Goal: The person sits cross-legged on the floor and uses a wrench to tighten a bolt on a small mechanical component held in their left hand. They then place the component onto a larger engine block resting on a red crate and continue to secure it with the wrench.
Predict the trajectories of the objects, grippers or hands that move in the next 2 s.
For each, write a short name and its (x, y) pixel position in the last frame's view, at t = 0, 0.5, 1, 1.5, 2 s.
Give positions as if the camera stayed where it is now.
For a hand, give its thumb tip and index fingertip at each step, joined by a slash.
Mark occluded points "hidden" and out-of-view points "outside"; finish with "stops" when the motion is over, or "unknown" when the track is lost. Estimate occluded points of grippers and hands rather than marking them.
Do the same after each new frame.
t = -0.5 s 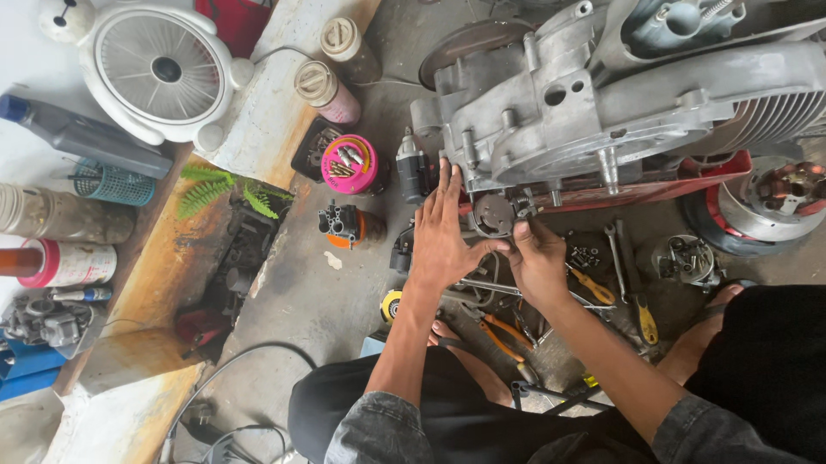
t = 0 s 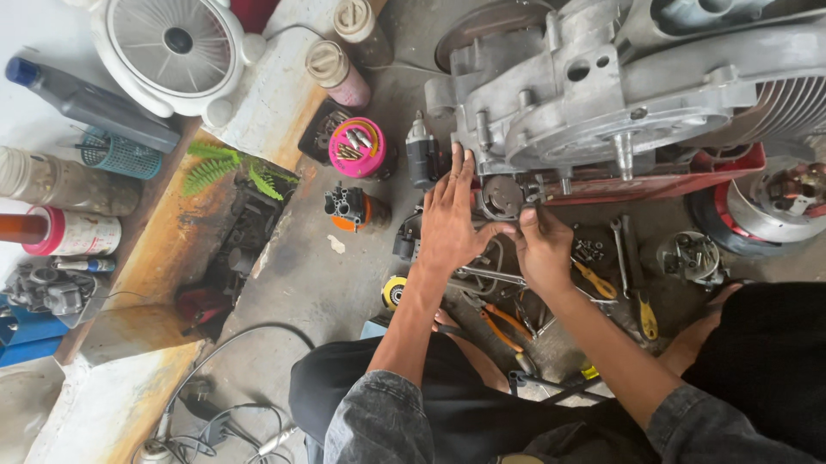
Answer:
left hand: (518, 233)/(469, 154) (519, 229)/(468, 151) (518, 224)/(456, 129) (520, 214)/(459, 132) (519, 215)/(463, 148)

